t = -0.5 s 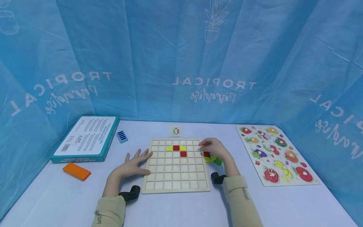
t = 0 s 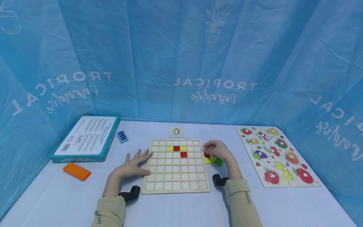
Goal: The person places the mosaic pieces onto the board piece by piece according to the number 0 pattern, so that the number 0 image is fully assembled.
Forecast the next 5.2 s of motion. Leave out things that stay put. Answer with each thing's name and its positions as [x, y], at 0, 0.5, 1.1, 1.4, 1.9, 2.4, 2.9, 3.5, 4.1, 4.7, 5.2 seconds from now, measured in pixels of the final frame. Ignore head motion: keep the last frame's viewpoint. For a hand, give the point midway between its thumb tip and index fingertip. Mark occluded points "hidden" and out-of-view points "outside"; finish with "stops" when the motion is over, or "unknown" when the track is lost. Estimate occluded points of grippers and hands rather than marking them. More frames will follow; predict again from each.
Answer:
red square tile: [207, 154] [207, 154] [208, 152] [207, 150] [203, 145] [196, 146] [191, 148] [186, 154] [185, 159] stops
right hand: [200, 148] [201, 152] [202, 151] [202, 147] [200, 143] [193, 144] [189, 145] [184, 151] [184, 157] stops

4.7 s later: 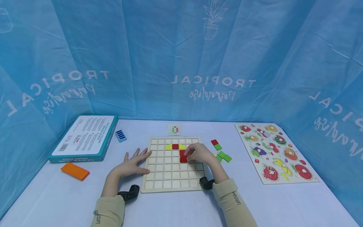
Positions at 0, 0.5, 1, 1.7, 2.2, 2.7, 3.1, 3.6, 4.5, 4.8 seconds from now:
right hand: [182, 157] [182, 158] [182, 158] [184, 154] [190, 150] [198, 144] [201, 142] [206, 139] [209, 143] [209, 142]

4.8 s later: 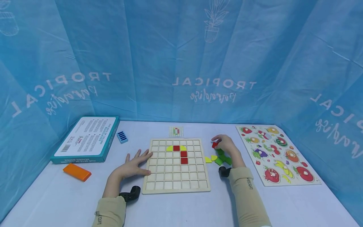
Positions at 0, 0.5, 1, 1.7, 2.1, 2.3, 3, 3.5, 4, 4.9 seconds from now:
red square tile: [214, 145] [212, 143] [208, 144] [203, 146] [199, 147] [198, 148] [192, 153] [185, 163] [185, 167] [185, 168]
right hand: [210, 144] [208, 142] [205, 142] [200, 143] [196, 144] [194, 145] [188, 151] [184, 160] stops

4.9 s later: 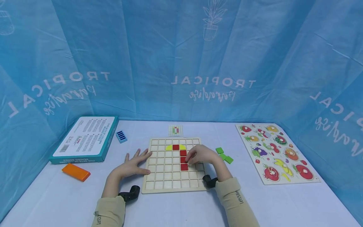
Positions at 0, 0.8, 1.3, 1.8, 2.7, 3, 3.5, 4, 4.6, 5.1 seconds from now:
yellow quarter-circle tile: [207, 159] [207, 159] [207, 159] [209, 156] [203, 150] [198, 152] [190, 160] [186, 171] [184, 173] [184, 175]
right hand: [184, 162] [194, 154] [199, 155] [203, 156] [196, 148] [192, 150] [185, 158] [183, 168] [182, 169] [183, 172]

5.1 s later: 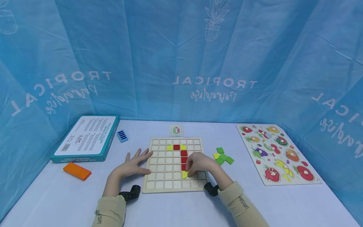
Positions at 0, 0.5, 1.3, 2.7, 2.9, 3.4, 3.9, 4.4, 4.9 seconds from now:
right hand: [183, 172] [183, 172] [189, 157] [213, 145] [215, 147] [215, 151] [215, 151] [215, 148] [211, 143]

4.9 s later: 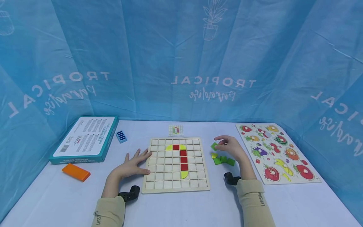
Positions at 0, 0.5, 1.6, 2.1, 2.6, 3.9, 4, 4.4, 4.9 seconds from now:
green square tile: [214, 146] [205, 146] [194, 151] [187, 156] [179, 167] [176, 175] stops
right hand: [210, 143] [202, 142] [190, 149] [184, 153] [176, 163] [174, 172] [174, 172] [176, 167] [184, 158]

